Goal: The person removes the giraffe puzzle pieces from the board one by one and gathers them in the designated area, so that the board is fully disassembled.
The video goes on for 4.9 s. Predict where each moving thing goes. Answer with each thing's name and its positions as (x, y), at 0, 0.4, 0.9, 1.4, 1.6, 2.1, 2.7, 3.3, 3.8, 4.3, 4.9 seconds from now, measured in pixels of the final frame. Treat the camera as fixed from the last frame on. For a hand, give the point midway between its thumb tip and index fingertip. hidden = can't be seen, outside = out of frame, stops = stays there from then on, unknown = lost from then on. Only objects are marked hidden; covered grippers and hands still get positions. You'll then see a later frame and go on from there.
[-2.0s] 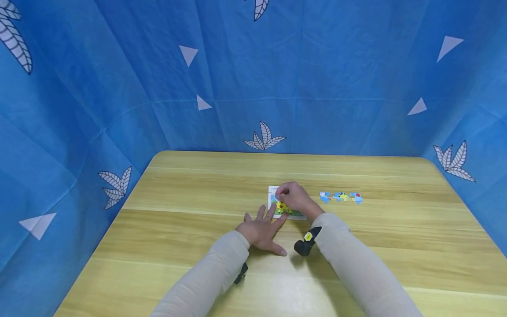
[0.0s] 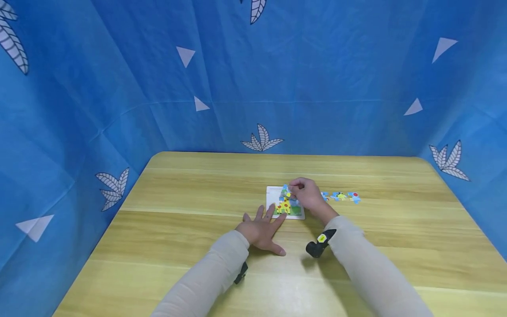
blue puzzle piece with green and yellow patches: (286, 191) (303, 190) (318, 195) (324, 204) stops
right hand: (290, 187) (306, 186) (322, 191) (327, 201) (327, 202) (327, 203) (327, 203) (327, 203) (327, 202) (326, 198) (314, 195)

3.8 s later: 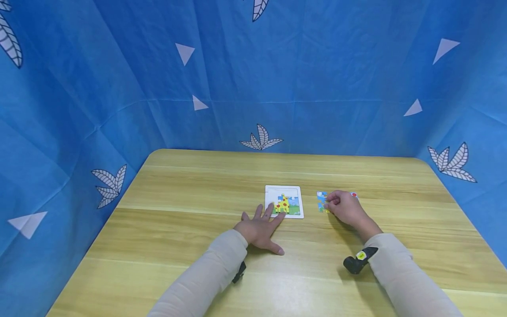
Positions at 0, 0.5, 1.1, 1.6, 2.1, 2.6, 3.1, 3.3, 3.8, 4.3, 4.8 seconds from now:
right hand: (327, 202) (326, 197) (313, 195) (295, 193) (288, 194) stops

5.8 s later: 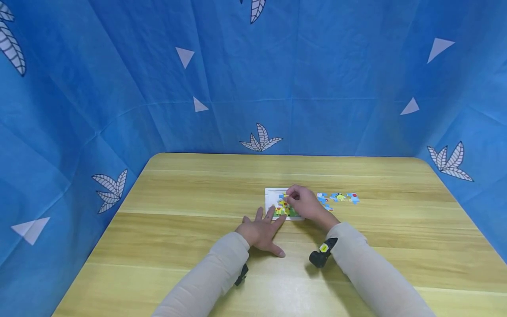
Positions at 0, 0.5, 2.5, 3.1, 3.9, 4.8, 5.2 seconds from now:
yellow giraffe body puzzle piece: (284, 200) (291, 197) (340, 208) stops
right hand: (286, 197) (292, 192) (342, 202) (341, 205) (341, 205) (341, 202) (336, 197)

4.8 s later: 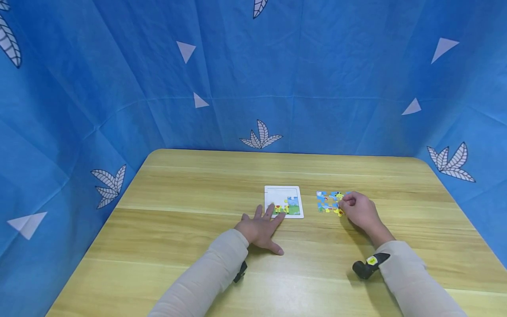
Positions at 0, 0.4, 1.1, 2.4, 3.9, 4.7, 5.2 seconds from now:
right hand: (341, 201) (336, 196) (321, 193) (291, 196) stops

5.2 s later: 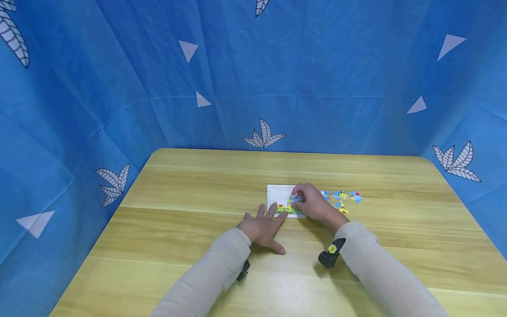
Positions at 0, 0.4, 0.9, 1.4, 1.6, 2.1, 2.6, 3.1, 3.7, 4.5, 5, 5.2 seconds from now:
light blue sky puzzle piece: (295, 200) (297, 200) (297, 201) (295, 198) (294, 198) (295, 197) (301, 194) (312, 194) (327, 192) (354, 198) (358, 207) (357, 207)
right hand: (293, 200) (295, 201) (297, 201) (296, 196) (297, 196) (297, 196) (301, 192) (313, 190) (331, 188) (357, 194) (361, 203) (361, 204)

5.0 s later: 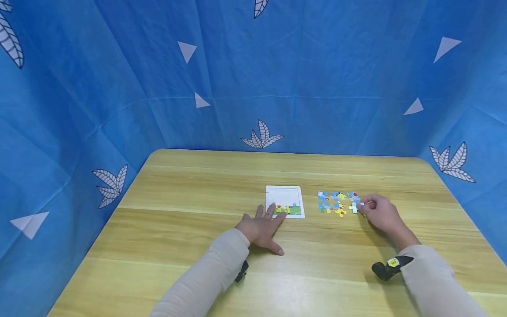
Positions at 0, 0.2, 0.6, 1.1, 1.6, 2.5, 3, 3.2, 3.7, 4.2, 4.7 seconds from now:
right hand: (358, 203) (359, 204) (357, 206) (358, 206) (359, 200) (324, 189) (294, 192) (286, 195) (277, 203) stops

